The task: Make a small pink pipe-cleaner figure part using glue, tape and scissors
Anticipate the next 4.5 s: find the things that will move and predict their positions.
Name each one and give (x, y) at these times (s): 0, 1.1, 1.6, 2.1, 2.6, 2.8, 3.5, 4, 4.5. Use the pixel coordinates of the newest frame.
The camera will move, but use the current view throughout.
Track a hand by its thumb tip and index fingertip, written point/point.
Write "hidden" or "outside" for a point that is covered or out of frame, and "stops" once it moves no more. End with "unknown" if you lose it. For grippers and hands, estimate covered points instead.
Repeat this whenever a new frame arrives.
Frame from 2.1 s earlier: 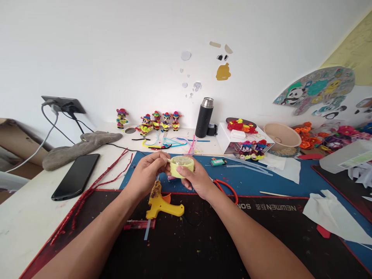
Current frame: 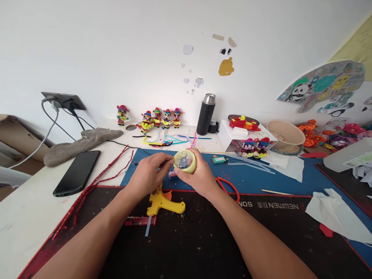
pale yellow tape-like roll: (185, 162) (178, 162) (183, 158) (178, 162) (176, 159) (175, 161) (119, 137) (122, 136) (123, 134)
left hand: (174, 160)/(176, 164) (180, 166)/(176, 157) (177, 161)/(179, 147) (169, 157)/(177, 150) (169, 154)/(173, 145) (169, 156)/(175, 150) (121, 137)/(113, 132) (117, 137)/(110, 137) (127, 138)/(124, 135)
right hand: (174, 170)/(183, 154) (183, 156)/(173, 168) (186, 152)/(183, 167) (187, 152)/(180, 166) (185, 153)/(178, 165) (183, 154)/(179, 166) (177, 159)/(172, 166) (174, 164)/(171, 168) (175, 163)/(172, 169)

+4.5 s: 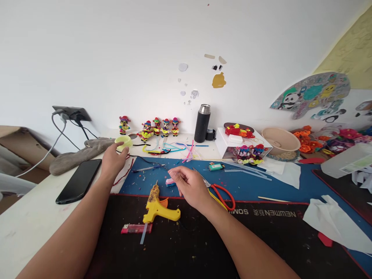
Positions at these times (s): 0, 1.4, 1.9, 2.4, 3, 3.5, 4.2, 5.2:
small pink pipe-cleaner piece: (170, 181) (169, 165) (173, 171) (173, 170) (172, 172) (172, 172) (173, 173) (174, 168)
left hand: (128, 147)/(125, 144) (173, 169)/(168, 165) (177, 174)/(174, 173) (175, 170)/(173, 171) (172, 166)/(171, 170) (175, 169)/(173, 170) (174, 170)/(172, 172) (171, 167)/(171, 166)
right hand: (170, 170)/(168, 176) (181, 159)/(180, 168) (172, 167)/(175, 173) (173, 167)/(175, 172) (172, 167)/(174, 172) (175, 164)/(174, 172) (174, 166)/(176, 173) (179, 161)/(178, 172)

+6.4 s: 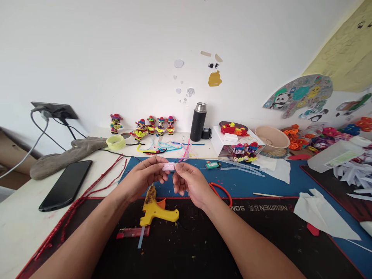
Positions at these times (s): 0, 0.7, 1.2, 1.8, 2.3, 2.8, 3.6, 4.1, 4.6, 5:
small pink pipe-cleaner piece: (169, 167) (167, 168) (147, 150) (143, 151) (139, 149) (141, 151) stops
yellow hot glue gun: (153, 211) (153, 211) (151, 212) (154, 204) (201, 179) (208, 185) (196, 191) stops
red lighter: (133, 232) (133, 232) (133, 232) (133, 232) (133, 232) (133, 232) (133, 232) (129, 233) (138, 225) (139, 225)
left hand: (166, 164)/(167, 164) (168, 165)/(167, 165) (147, 149)/(147, 152) (142, 148)/(143, 151) (136, 147)/(140, 149) (138, 148)/(140, 152) stops
right hand: (175, 163)/(175, 174) (171, 164)/(171, 172) (151, 198)/(157, 193) (157, 220)/(160, 206) (196, 186)/(199, 185) (210, 196)/(212, 191) (168, 229)/(168, 221) (130, 241)/(141, 226) (139, 233)/(148, 221) (157, 215)/(162, 210)

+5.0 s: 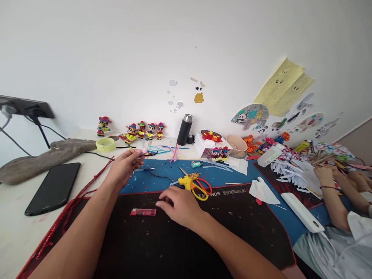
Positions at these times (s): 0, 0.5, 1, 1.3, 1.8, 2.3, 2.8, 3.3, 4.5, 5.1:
small pink pipe-cleaner piece: (143, 153) (146, 153) (146, 153) (146, 154) (147, 154) (147, 154) (149, 154) (149, 155) (146, 153) (157, 164)
yellow hot glue gun: (187, 182) (187, 182) (179, 184) (181, 178) (168, 179) stops
red and yellow scissors: (199, 184) (199, 184) (199, 184) (199, 184) (199, 184) (194, 183) (196, 185) (195, 185) (202, 180) (168, 176)
left hand: (144, 150)/(141, 153) (146, 151)/(143, 154) (147, 152)/(144, 154) (148, 152)/(145, 155) (149, 152)/(145, 155) (150, 152)/(146, 156) (151, 154)/(147, 157) (151, 154)/(148, 157) (148, 152)/(146, 155) (157, 158)/(158, 162)
right hand: (157, 203)/(160, 200) (185, 194)/(190, 188) (182, 196)/(184, 190) (184, 190)/(185, 190) (172, 189)/(172, 188) (192, 180)/(192, 184) (199, 190)/(198, 186) (201, 190)/(200, 186) (205, 183)/(208, 186) (170, 180)/(170, 179)

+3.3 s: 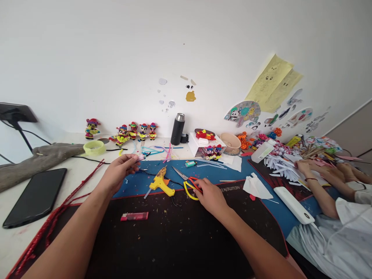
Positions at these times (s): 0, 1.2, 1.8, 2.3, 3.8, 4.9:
small pink pipe-cleaner piece: (139, 157) (137, 155) (147, 166) (149, 167) (135, 151) (138, 152)
red and yellow scissors: (189, 184) (195, 180) (159, 177) (155, 181) (164, 171) (159, 174)
left hand: (141, 156)/(139, 159) (138, 154)/(137, 157) (147, 160)/(149, 164) (148, 160)/(150, 163) (139, 151)/(133, 150) (141, 151)/(136, 152)
right hand: (195, 189)/(194, 185) (199, 182)/(202, 185) (161, 182)/(162, 180) (146, 182)/(151, 185) (153, 166)/(148, 168) (146, 177)/(145, 173)

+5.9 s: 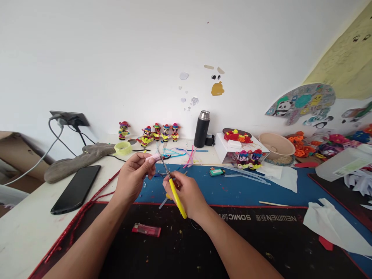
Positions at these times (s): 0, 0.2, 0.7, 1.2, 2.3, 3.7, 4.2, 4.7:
small pink pipe-cleaner piece: (153, 158) (154, 158) (154, 158) (154, 159) (157, 161) (158, 163) (161, 164) (162, 164)
left hand: (156, 157)/(153, 158) (157, 158)/(153, 159) (158, 158)/(153, 160) (157, 159)/(152, 162) (158, 158)/(153, 164) (158, 159)/(150, 165) (161, 161)/(154, 167) (164, 162)/(157, 168)

